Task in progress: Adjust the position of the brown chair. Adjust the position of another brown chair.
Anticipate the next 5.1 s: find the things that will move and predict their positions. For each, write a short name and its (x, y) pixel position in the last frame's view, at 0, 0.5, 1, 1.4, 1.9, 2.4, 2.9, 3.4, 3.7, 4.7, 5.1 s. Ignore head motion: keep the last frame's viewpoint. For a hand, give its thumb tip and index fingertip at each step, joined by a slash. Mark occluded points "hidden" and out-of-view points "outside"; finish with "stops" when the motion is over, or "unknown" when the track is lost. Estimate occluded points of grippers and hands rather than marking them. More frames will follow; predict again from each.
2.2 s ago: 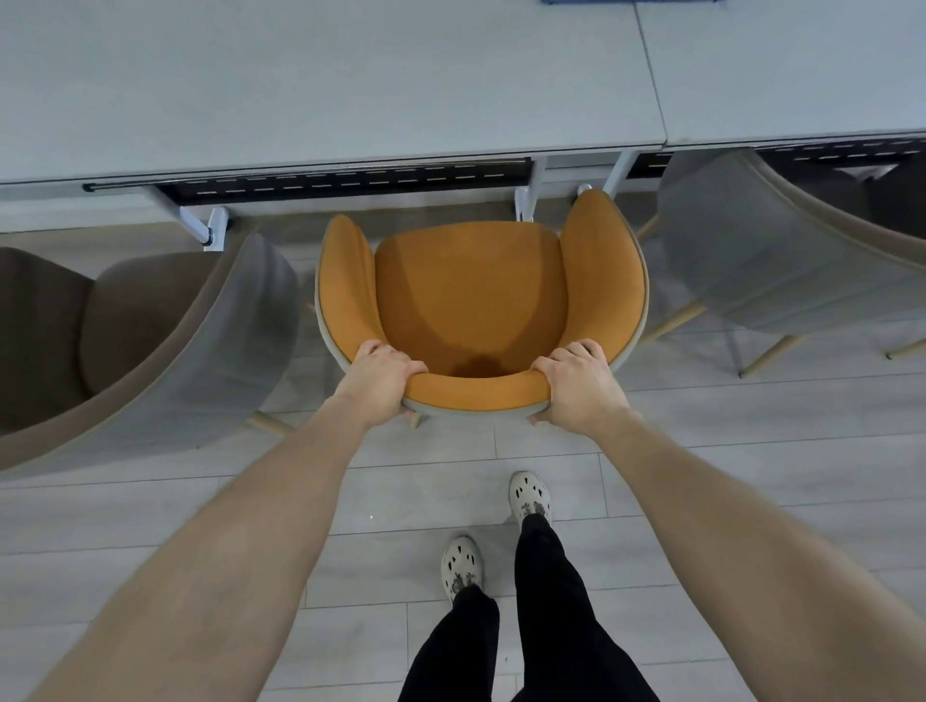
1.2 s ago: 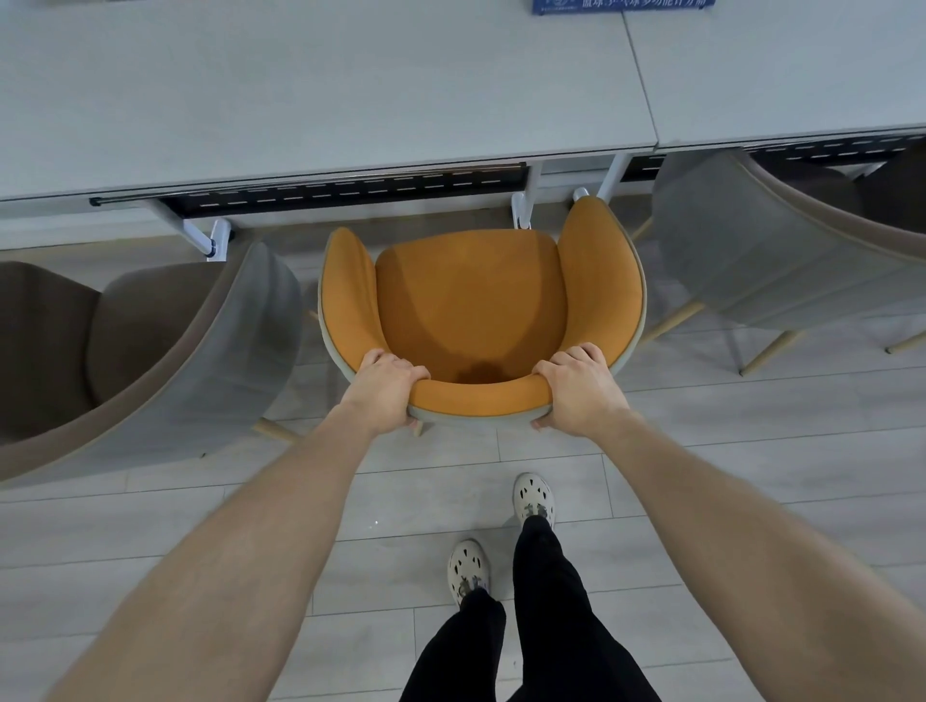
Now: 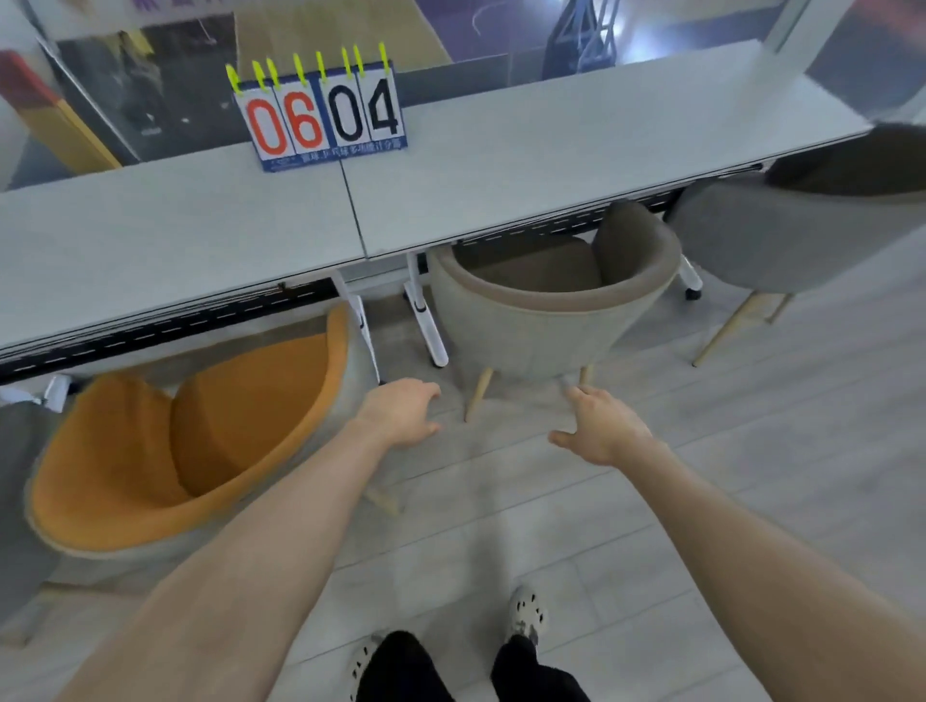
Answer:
brown armchair: (550, 290) (542, 291) (532, 304) (534, 320) (547, 357) (519, 362) (516, 343) (517, 351) (517, 344) (519, 345) (485, 355)
left hand: (443, 422)/(440, 390) (518, 351)/(509, 306) (526, 339)/(526, 313) (551, 372)/(547, 346) (587, 430)/(576, 403) (533, 433)/(536, 404) (524, 401)/(524, 378) (537, 417)/(533, 389) (537, 409)/(535, 384) (604, 410)/(555, 387) (722, 299)/(700, 289)
right hand: (548, 432)/(565, 390) (624, 335)/(632, 288) (613, 331)/(610, 294) (639, 356)/(635, 320) (680, 412)/(663, 370) (636, 418)/(625, 379) (615, 390)/(608, 357) (625, 402)/(619, 364) (626, 396)/(621, 358) (676, 370)/(651, 338) (844, 304)/(837, 280)

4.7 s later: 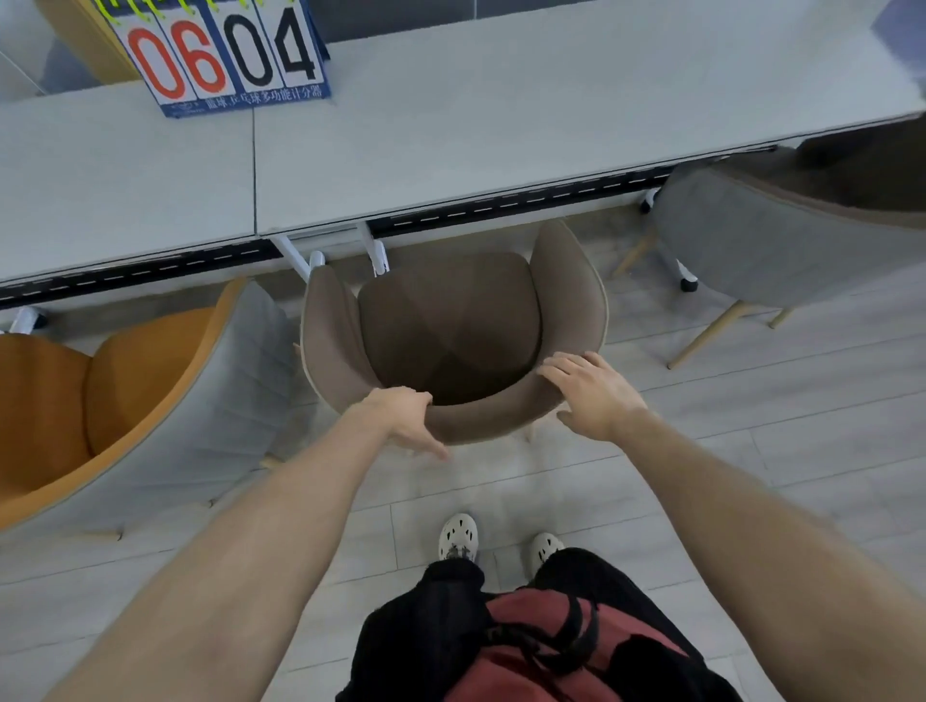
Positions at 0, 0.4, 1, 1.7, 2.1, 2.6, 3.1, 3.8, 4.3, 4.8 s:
brown armchair: (453, 336) (409, 345) stops
brown armchair: (796, 224) (796, 224) (796, 224) (768, 221) (774, 225) (781, 285) (725, 306) (740, 273) (754, 277) (765, 276)
left hand: (455, 456)/(429, 413) (634, 337)/(618, 316) (866, 256)/(852, 226) (907, 273)/(868, 233) (893, 279)/(870, 248) (863, 368)/(850, 339) (768, 396)/(770, 362) (779, 356)/(776, 321) (787, 363)/(786, 330) (792, 367)/(788, 330)
right hand: (561, 414)/(545, 371) (783, 360)/(789, 326) outside outside outside outside (910, 396)/(899, 351) (912, 348)/(906, 306) (919, 358)/(912, 315) (917, 361)/(907, 317)

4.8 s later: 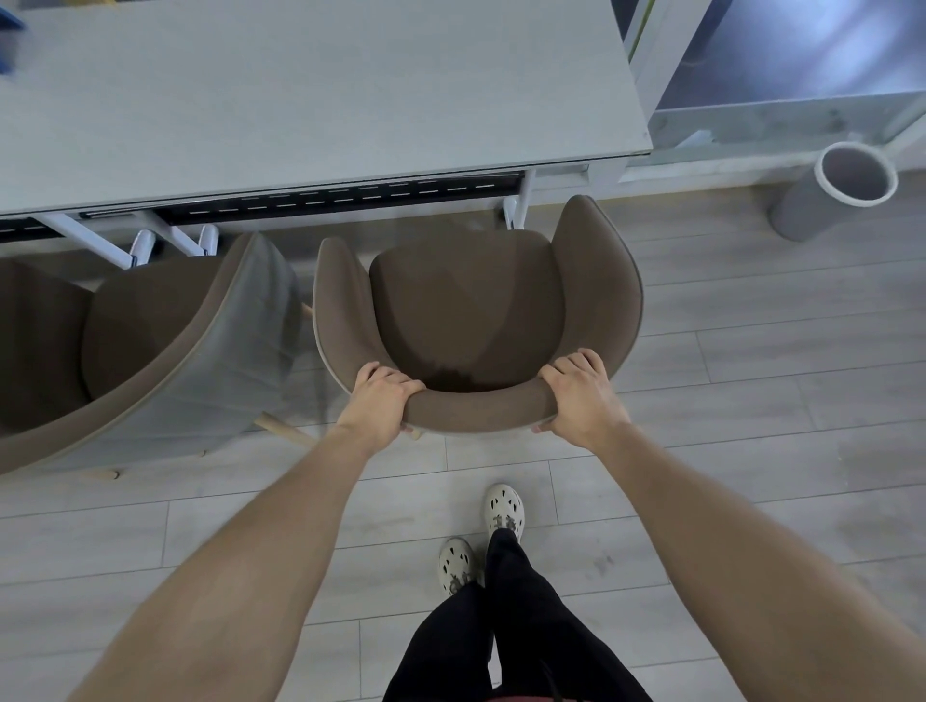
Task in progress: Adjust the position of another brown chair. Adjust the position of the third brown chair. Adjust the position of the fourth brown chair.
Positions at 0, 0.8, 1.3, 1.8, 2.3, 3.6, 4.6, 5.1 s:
brown armchair: (137, 350) (137, 350) (137, 350) (137, 350) (137, 350) (146, 354) (110, 357) (110, 357)
left hand: (410, 429)/(425, 388) (356, 422)/(361, 362) (378, 424)/(391, 359) (447, 442)/(454, 394) (424, 451)/(433, 376) outside/(15, 442) (117, 415)/(134, 375) (379, 452)/(383, 367)
right hand: (532, 439)/(547, 387) (454, 447)/(471, 382) (476, 442)/(499, 374) (549, 431)/(564, 378) (499, 449)/(524, 376) (98, 464)/(115, 411) (264, 444)/(295, 392) (505, 458)/(531, 376)

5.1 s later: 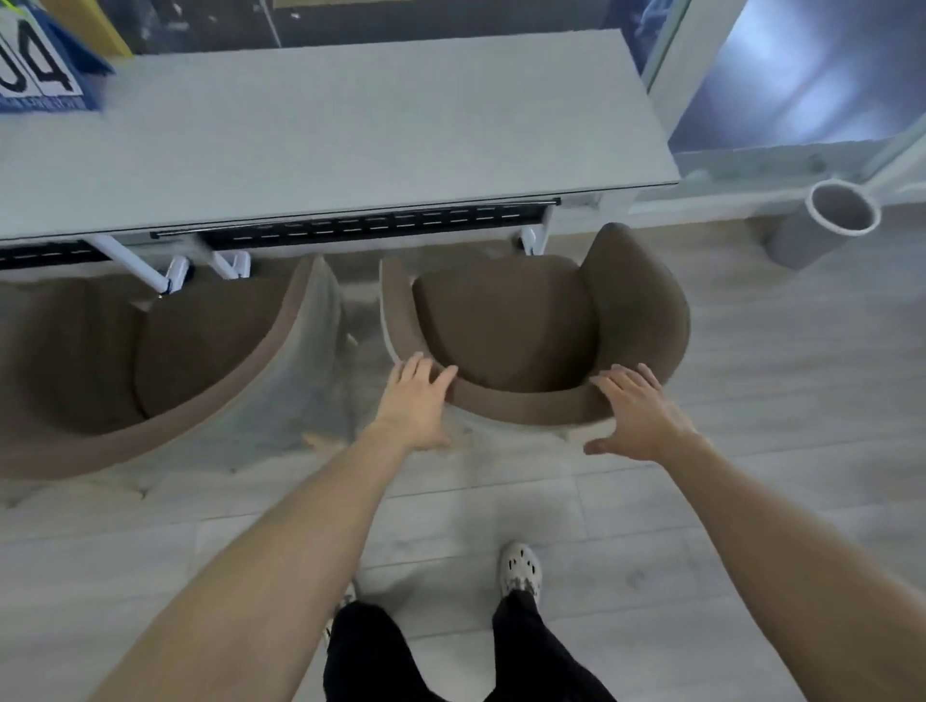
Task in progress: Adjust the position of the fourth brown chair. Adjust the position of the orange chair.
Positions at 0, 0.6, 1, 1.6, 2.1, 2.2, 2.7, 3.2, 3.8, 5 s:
brown armchair: (525, 330) (517, 331) (511, 326) (533, 307) (533, 307) (533, 307) (533, 307) (533, 307) (533, 307) hidden
left hand: (456, 447)/(456, 368) (497, 437)/(499, 393) (489, 423)/(495, 384) (419, 408)/(415, 360) (88, 477)/(90, 440) (32, 485)/(35, 449) outside outside outside outside
right hand: (578, 448)/(594, 375) (582, 430)/(594, 384) (574, 417)/(589, 373) (495, 421)/(509, 363) (203, 453)/(230, 405) (151, 456)/(178, 404) outside outside outside outside

